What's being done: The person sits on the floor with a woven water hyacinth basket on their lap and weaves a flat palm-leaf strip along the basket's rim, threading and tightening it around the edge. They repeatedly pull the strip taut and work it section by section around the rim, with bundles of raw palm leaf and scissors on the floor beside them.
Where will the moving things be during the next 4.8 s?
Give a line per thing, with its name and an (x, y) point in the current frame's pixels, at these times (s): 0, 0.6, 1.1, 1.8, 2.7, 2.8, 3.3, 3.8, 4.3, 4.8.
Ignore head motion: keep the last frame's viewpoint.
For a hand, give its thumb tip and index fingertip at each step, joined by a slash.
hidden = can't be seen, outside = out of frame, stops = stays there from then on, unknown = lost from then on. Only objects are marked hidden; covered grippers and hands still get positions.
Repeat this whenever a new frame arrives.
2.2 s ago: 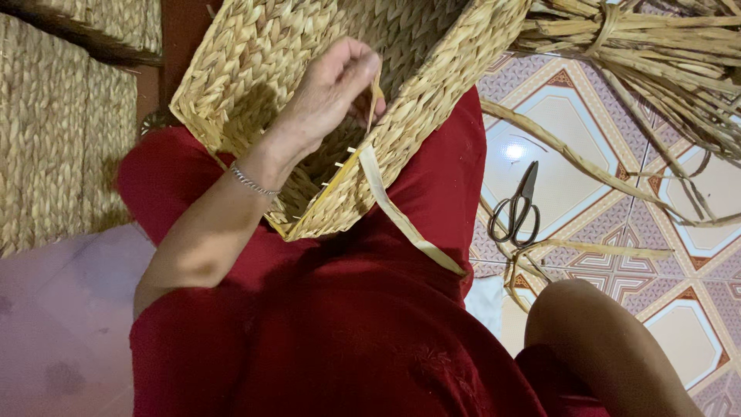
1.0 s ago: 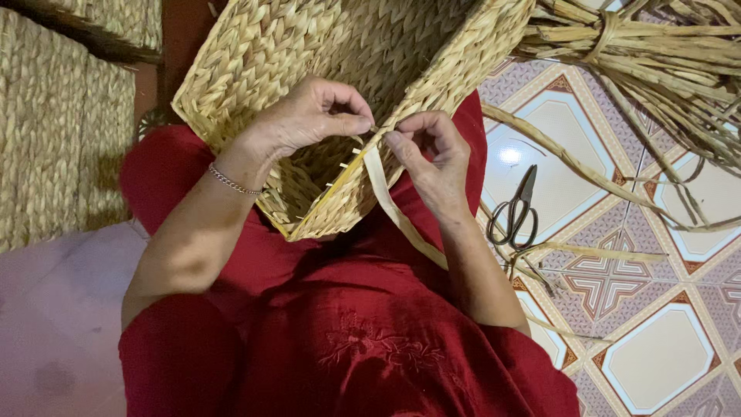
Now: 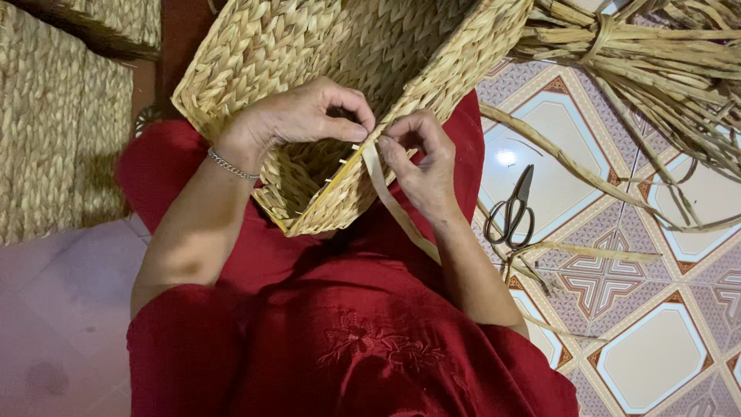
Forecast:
thin short palm-leaf strand: (373, 132) (369, 114) (393, 139) (390, 137) (388, 102) (389, 96) (387, 96) (398, 96) (407, 89) (409, 96)
left hand: (366, 140)/(371, 134) (374, 145)/(376, 106) (373, 146)/(367, 139) (376, 126)/(386, 111) (384, 97)/(385, 95) (386, 84)/(384, 85) (388, 78)/(390, 68) (393, 94)/(397, 85) (397, 93)/(400, 87) (406, 122)/(399, 91)
right hand: (383, 141)/(395, 136) (395, 149)/(405, 149) (444, 136)/(439, 141) (403, 130)/(402, 126) (404, 132)/(413, 120) (405, 131)/(415, 117) (418, 109)/(425, 107) (414, 93)/(430, 96) (416, 100)/(422, 90) (423, 89)/(428, 91)

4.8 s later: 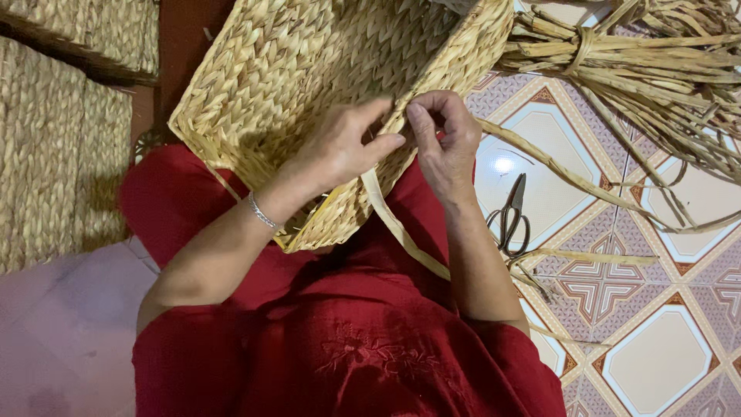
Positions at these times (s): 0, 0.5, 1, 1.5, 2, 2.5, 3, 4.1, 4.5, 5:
woven water hyacinth basket: (338, 100) (339, 99) (339, 107) (340, 103) (342, 105) (350, 106) (352, 106) (347, 108) stops
wide flat palm-leaf strip: (393, 226) (393, 226) (396, 227) (362, 196) (308, 130) (286, 117) (274, 107) (331, 125) (329, 142) (356, 175)
left hand: (398, 138)/(389, 108) (364, 130)/(368, 117) (369, 185)/(365, 135) (357, 141)/(356, 139) (275, 96)/(294, 108) (226, 49)/(222, 72) (194, 59)/(200, 65) (367, 154)/(362, 140) (360, 155)/(363, 144) (364, 151)/(367, 148)
right hand: (412, 106)/(417, 107) (443, 112)/(442, 114) (394, 217)/(404, 221) (398, 173)/(387, 166) (375, 151)/(376, 140) (374, 168)/(399, 153) (376, 165)/(395, 167) (374, 168)/(386, 166) (376, 176)/(384, 166) (407, 208)/(414, 210)

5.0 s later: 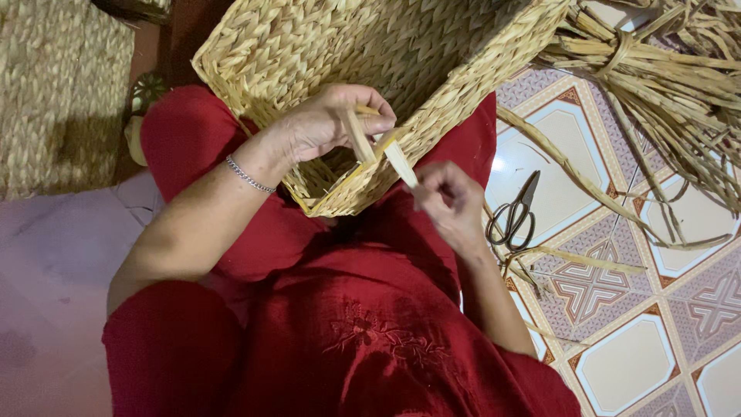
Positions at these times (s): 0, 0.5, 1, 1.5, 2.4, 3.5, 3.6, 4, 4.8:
wide flat palm-leaf strip: (382, 145) (403, 188) (405, 193) (412, 201) (329, 72) (318, 69) (320, 65) (354, 108) (369, 106)
left hand: (389, 124)/(389, 122) (378, 129)/(387, 120) (388, 158)/(396, 119) (381, 161)/(380, 132) (375, 116)/(370, 142) unknown
right hand: (420, 189)/(427, 192) (440, 261)/(439, 261) (422, 254)/(429, 220) (416, 209)/(420, 226) (404, 139)/(402, 116) (391, 146)/(415, 147) (391, 145)/(414, 149) (396, 148)/(411, 151) (393, 149)/(402, 145)

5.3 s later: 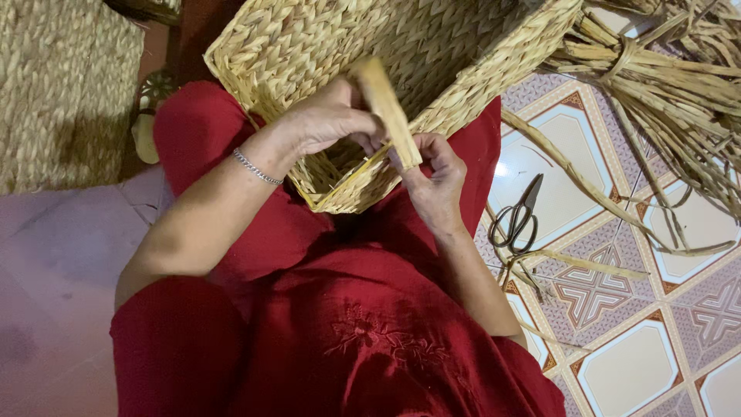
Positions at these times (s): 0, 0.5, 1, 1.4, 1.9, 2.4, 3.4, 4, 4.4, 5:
wide flat palm-leaf strip: (386, 107) (401, 163) (418, 195) (424, 202) (402, 181) (400, 182) (300, 90) (330, 88) (329, 91) (346, 108)
left hand: (387, 131)/(392, 119) (383, 141)/(393, 125) (382, 142)/(388, 136) (393, 155)/(391, 140) (386, 153)/(381, 139) (390, 155)/(386, 149) (341, 108)/(348, 113) (287, 64)/(289, 21) (298, 58)/(319, 76) (373, 143)/(367, 127)
right hand: (394, 153)/(404, 147) (436, 223)/(437, 223) (458, 261)/(455, 258) (457, 265)/(454, 258) (396, 185)/(406, 193) (397, 195)/(406, 211) (394, 143)/(399, 132) (402, 155)/(422, 135) (391, 158)/(411, 164) (390, 158)/(410, 167)

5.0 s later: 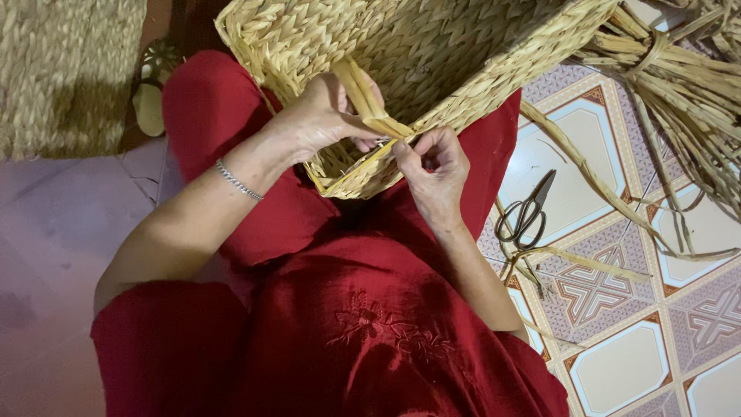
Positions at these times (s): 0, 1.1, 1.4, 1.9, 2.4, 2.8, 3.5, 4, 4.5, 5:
woven water hyacinth basket: (408, 70) (406, 68) (406, 66) (407, 68) (408, 68) (407, 67) (406, 70) (406, 64) (406, 46) (408, 35)
wide flat palm-leaf strip: (359, 90) (369, 96) (364, 97) (376, 103) (407, 195) (402, 185) (397, 185) (404, 178) (433, 166) (427, 163)
left hand: (385, 129)/(379, 111) (396, 141)/(392, 127) (386, 132)/(394, 125) (383, 125)/(392, 124) (387, 144)/(395, 125) (403, 136)/(390, 136) (390, 151)/(394, 129) (403, 132)/(396, 132) (425, 114)/(429, 99) (457, 70)/(454, 46)
right hand: (400, 145)/(421, 156) (393, 150)/(410, 145) (392, 148)/(408, 143) (393, 159)/(402, 159) (435, 253)/(430, 251) (407, 217)/(413, 189) (389, 198)/(398, 211) (398, 197)/(407, 215) (433, 183)/(438, 208) (433, 184)/(428, 211)

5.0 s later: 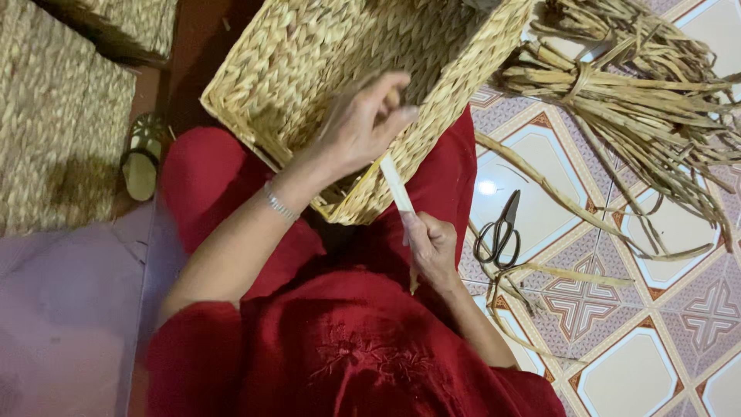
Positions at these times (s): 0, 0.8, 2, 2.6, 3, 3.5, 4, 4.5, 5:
woven water hyacinth basket: (365, 88) (361, 88) (365, 87) (366, 96) (365, 101) (365, 105) stops
wide flat palm-leaf strip: (401, 197) (388, 207) (401, 216) (311, 92) (334, 115) (345, 120) (354, 127) (355, 128) (368, 128)
left hand: (412, 113)/(407, 93) (432, 83)/(430, 87) (379, 196)/(395, 157) (332, 104)/(337, 102) (301, 89)/(286, 48) (326, 108)/(339, 114) (372, 166)/(372, 145) (372, 165)/(376, 155) (376, 161)/(379, 154)
right hand: (409, 215)/(408, 242) (389, 226)/(398, 248) (411, 248)/(412, 267) (391, 144)/(391, 138) (384, 171)/(416, 119) (387, 173)/(423, 127) (386, 175)/(401, 171) (387, 176)/(395, 168) (393, 182)/(397, 184)

